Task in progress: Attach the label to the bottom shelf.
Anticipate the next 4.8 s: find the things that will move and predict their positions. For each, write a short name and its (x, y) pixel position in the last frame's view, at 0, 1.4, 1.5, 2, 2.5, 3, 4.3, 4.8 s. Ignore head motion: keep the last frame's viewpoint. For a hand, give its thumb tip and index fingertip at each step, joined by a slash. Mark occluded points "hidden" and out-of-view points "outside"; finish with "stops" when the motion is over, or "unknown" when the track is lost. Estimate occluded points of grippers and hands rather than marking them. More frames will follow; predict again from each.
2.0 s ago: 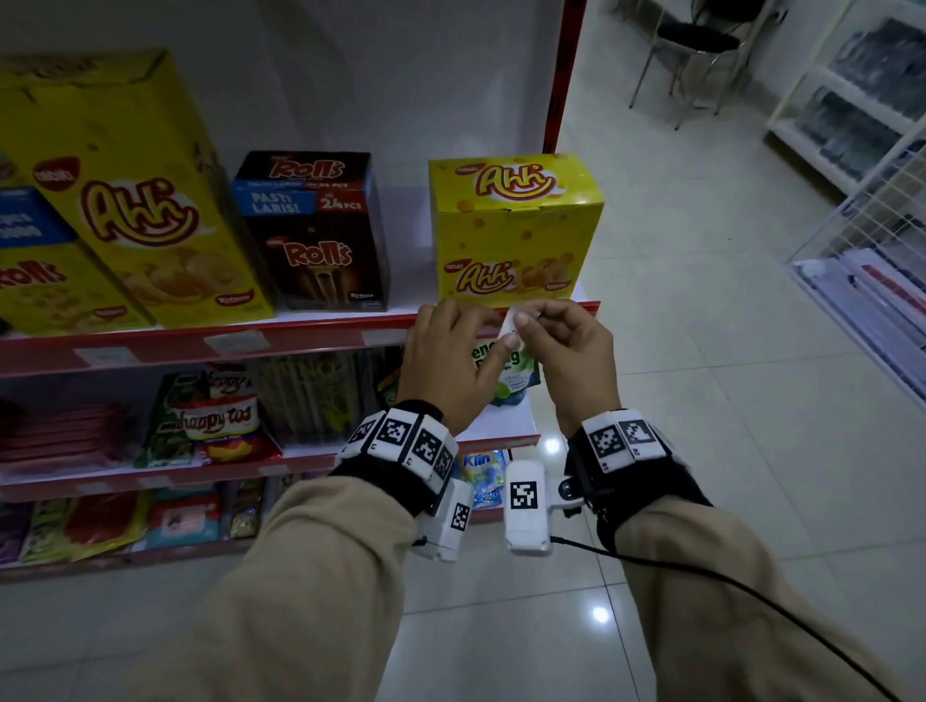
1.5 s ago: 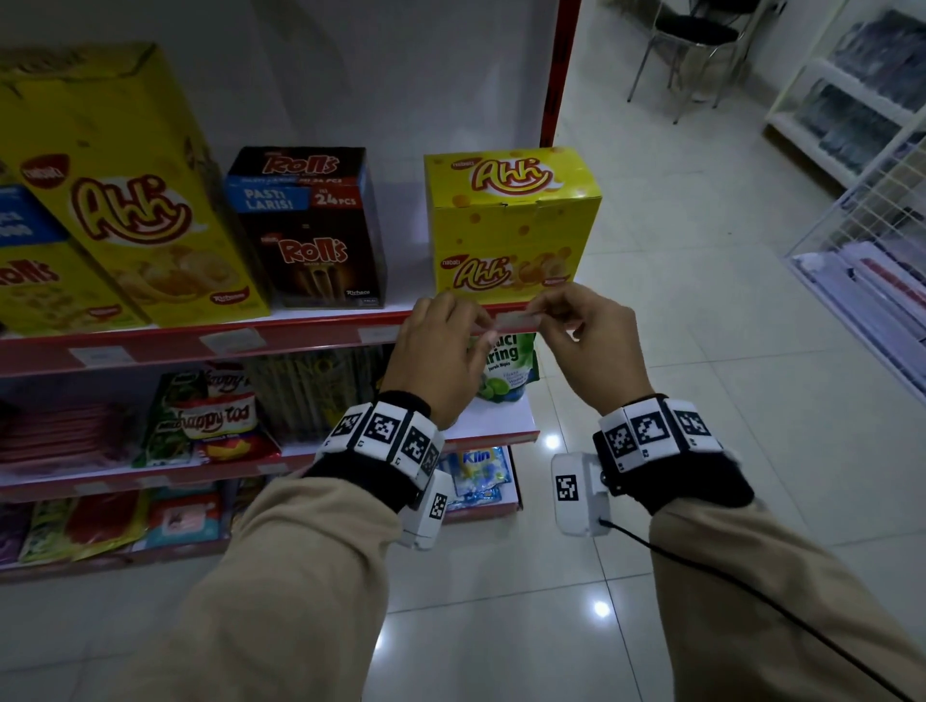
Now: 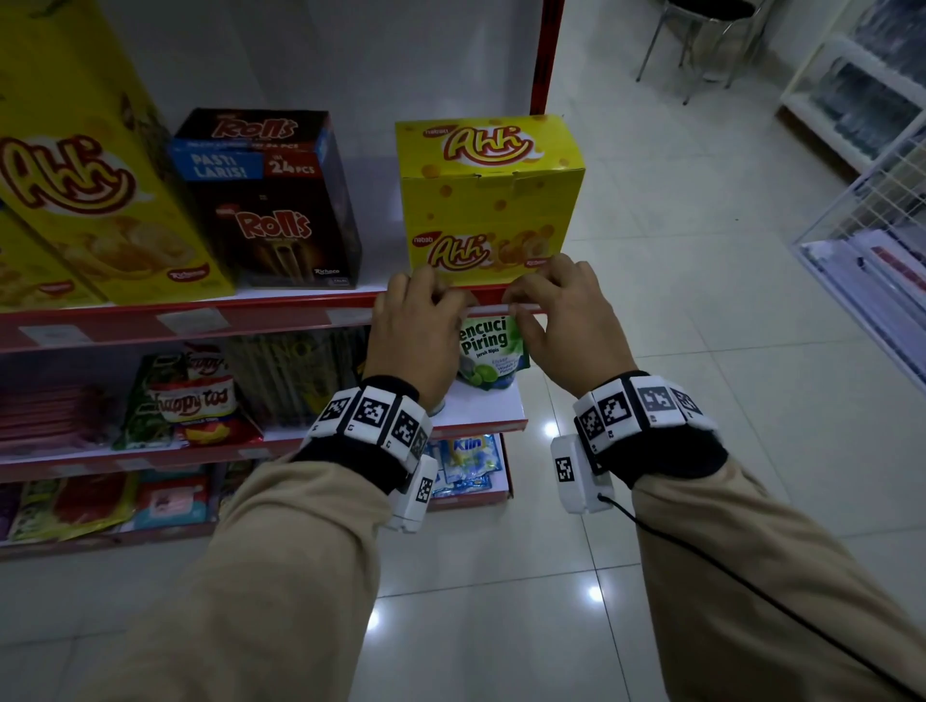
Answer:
small white price label: (349, 316) (349, 316) (349, 316) (343, 320) (337, 316) (317, 300) (305, 323) (299, 323)
left hand: (449, 313)/(456, 304) (276, 357)/(301, 309) (276, 354)/(301, 311) (278, 354)/(314, 302) (276, 331)/(295, 307) (281, 303)/(287, 293) (261, 329)/(266, 316) (251, 328)/(260, 313)
right hand: (518, 306)/(513, 302) (377, 336)/(382, 309) (375, 331)/(376, 312) (356, 330)/(362, 316) (354, 306)/(352, 301) (302, 308)/(305, 283) (333, 320)/(333, 314) (326, 329)/(330, 307)

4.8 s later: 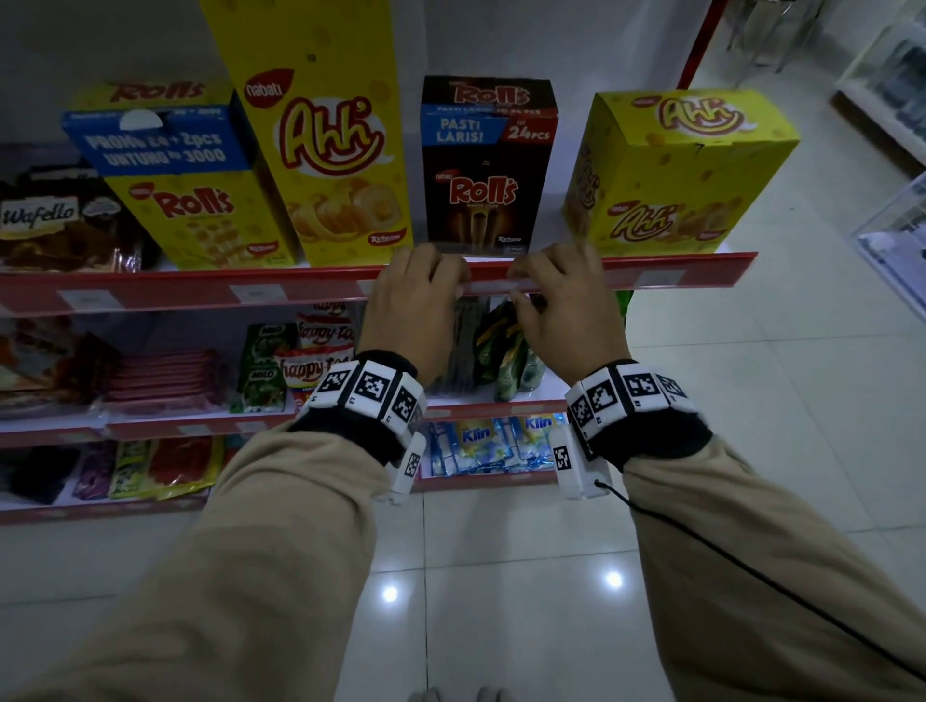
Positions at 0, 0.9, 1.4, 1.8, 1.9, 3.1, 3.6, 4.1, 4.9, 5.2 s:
small white price label: (491, 287) (512, 284) stops
small white price label: (366, 287) (366, 287) (366, 287) (374, 288) (372, 285) (363, 271) (346, 267) (361, 286) stops
left hand: (444, 291)/(451, 277) (317, 318)/(345, 275) (337, 321)/(353, 278) (344, 316)/(349, 280) (344, 304)/(346, 271) (339, 279)/(330, 287) (329, 278)/(330, 250) (330, 284)/(334, 280) (321, 287)/(329, 283) (314, 292)/(331, 282)
right hand: (517, 293)/(517, 273) (421, 302)/(406, 275) (413, 307)/(401, 276) (398, 293)/(403, 279) (403, 283)/(398, 274) (389, 262)/(386, 257) (371, 258)/(366, 254) (387, 287)/(388, 276) (390, 287)/(394, 283) (390, 287)/(396, 283)

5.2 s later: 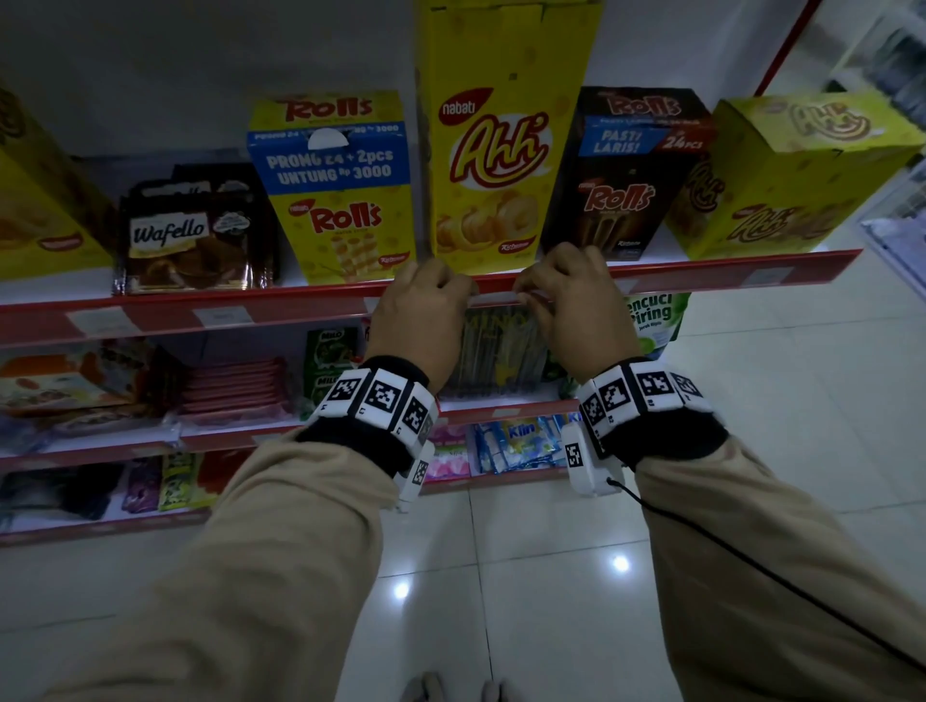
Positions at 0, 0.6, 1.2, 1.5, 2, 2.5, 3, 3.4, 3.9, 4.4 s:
small white price label: (495, 298) (493, 295) (508, 294) stops
small white price label: (372, 305) (372, 305) (372, 305) (372, 305) (366, 305) (380, 273) (355, 283) (345, 284) (347, 276) (349, 292)
left hand: (447, 302)/(459, 291) (424, 319)/(448, 295) (319, 344)/(347, 298) (324, 338)/(354, 296) (329, 336)/(348, 291) (343, 291)/(347, 277) (342, 294)/(340, 291) (333, 291)/(335, 292) (333, 301)/(335, 291) (331, 316)/(337, 283)
right hand: (523, 295)/(523, 290) (535, 298)/(523, 283) (446, 318)/(436, 289) (418, 325)/(408, 293) (400, 304)/(403, 292) (376, 286)/(389, 259) (377, 276)/(374, 271) (344, 279)/(344, 273) (379, 268)/(369, 266) (384, 290)/(376, 278)

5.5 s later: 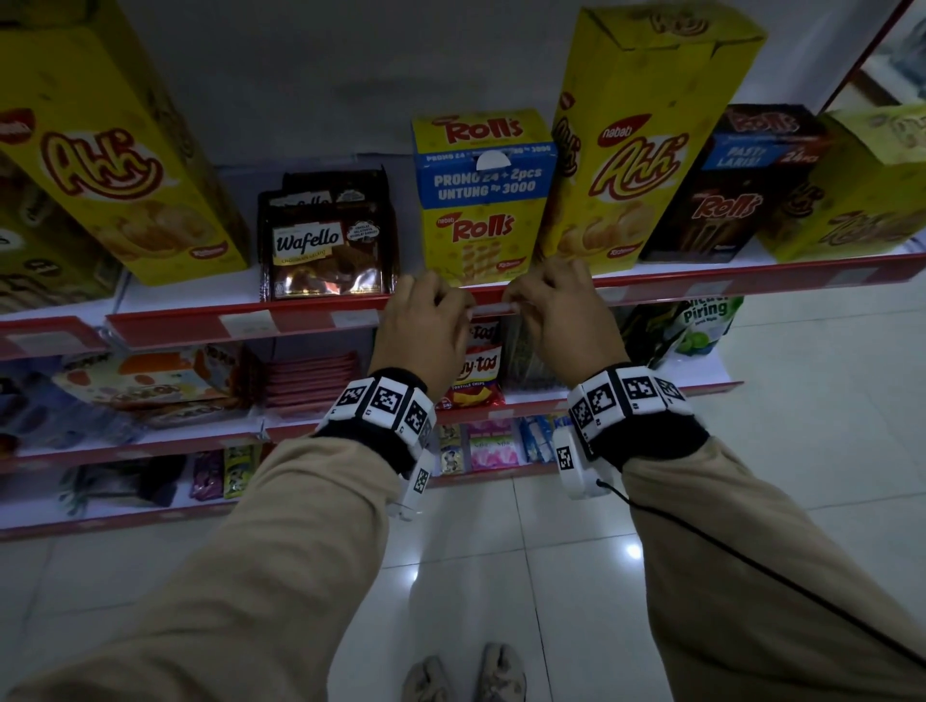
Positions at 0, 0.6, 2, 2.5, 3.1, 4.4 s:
small white price label: (354, 318) (354, 318) (354, 318) (350, 321) (373, 285) (349, 320)
left hand: (460, 315)/(459, 308) (414, 327)/(435, 303) (296, 371)/(319, 318) (297, 346)/(309, 303) (300, 316)/(306, 295) (304, 322)/(309, 317)
right hand: (523, 303)/(513, 296) (504, 321)/(492, 295) (372, 343)/(364, 316) (361, 316)/(362, 310) (358, 297)/(361, 277) (366, 322)/(364, 305)

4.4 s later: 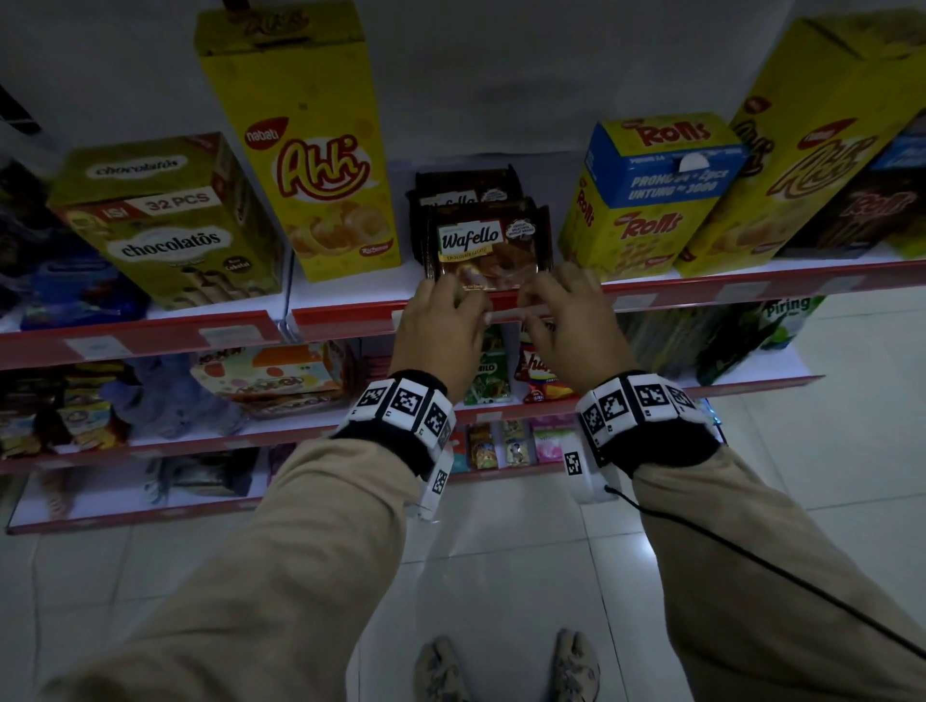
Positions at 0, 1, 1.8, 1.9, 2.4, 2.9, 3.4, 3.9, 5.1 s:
small white price label: (398, 320) (398, 320) (398, 320) (398, 320) (398, 320) (409, 323) (386, 296) (384, 305) (371, 314)
left hand: (477, 316)/(474, 311) (448, 338)/(473, 308) (363, 358)/(387, 309) (365, 360)/(388, 313) (378, 371)/(389, 318) (369, 353)/(379, 308) (362, 311)/(363, 299) (354, 308)/(349, 311) (336, 320)/(341, 312)
right hand: (531, 316)/(527, 299) (524, 330)/(521, 297) (448, 344)/(430, 311) (441, 346)/(425, 312) (430, 348)/(423, 321) (423, 326)/(423, 313) (380, 317)/(398, 287) (390, 303)/(392, 289) (386, 313)/(374, 297)

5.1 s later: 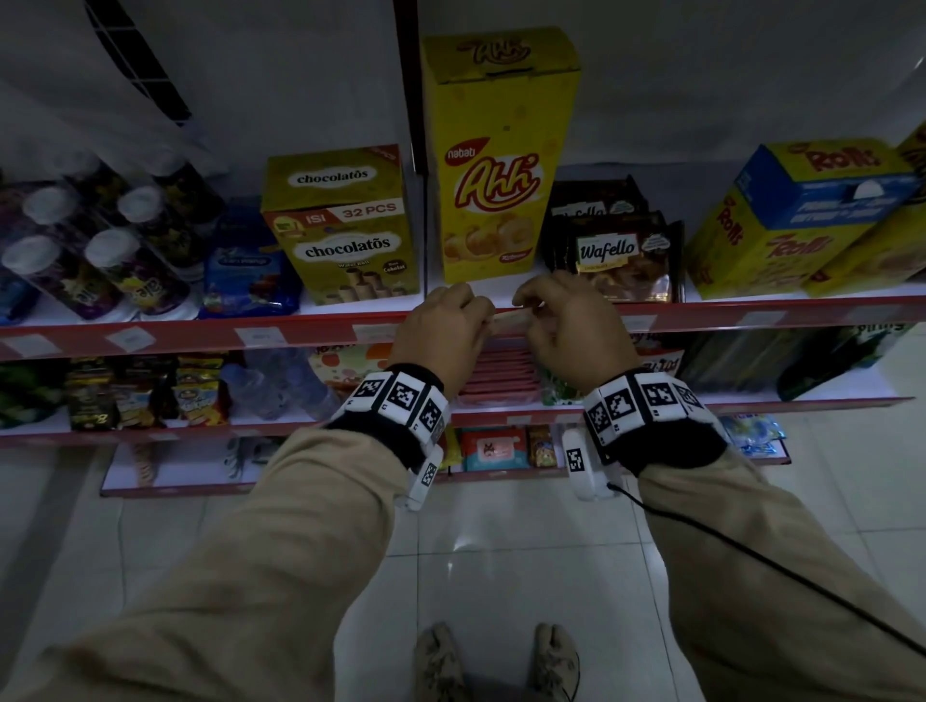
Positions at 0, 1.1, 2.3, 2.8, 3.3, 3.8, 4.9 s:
left hand: (484, 323)/(483, 316) (481, 333)/(473, 328) (373, 364)/(378, 324) (338, 382)/(352, 329) (338, 375)/(347, 326) (340, 371)/(343, 332) (332, 328)/(331, 328)
right hand: (533, 320)/(521, 303) (541, 342)/(529, 324) (444, 361)/(437, 328) (399, 370)/(411, 321) (387, 371)/(385, 331) (377, 354)/(388, 341) (374, 320)/(372, 303)

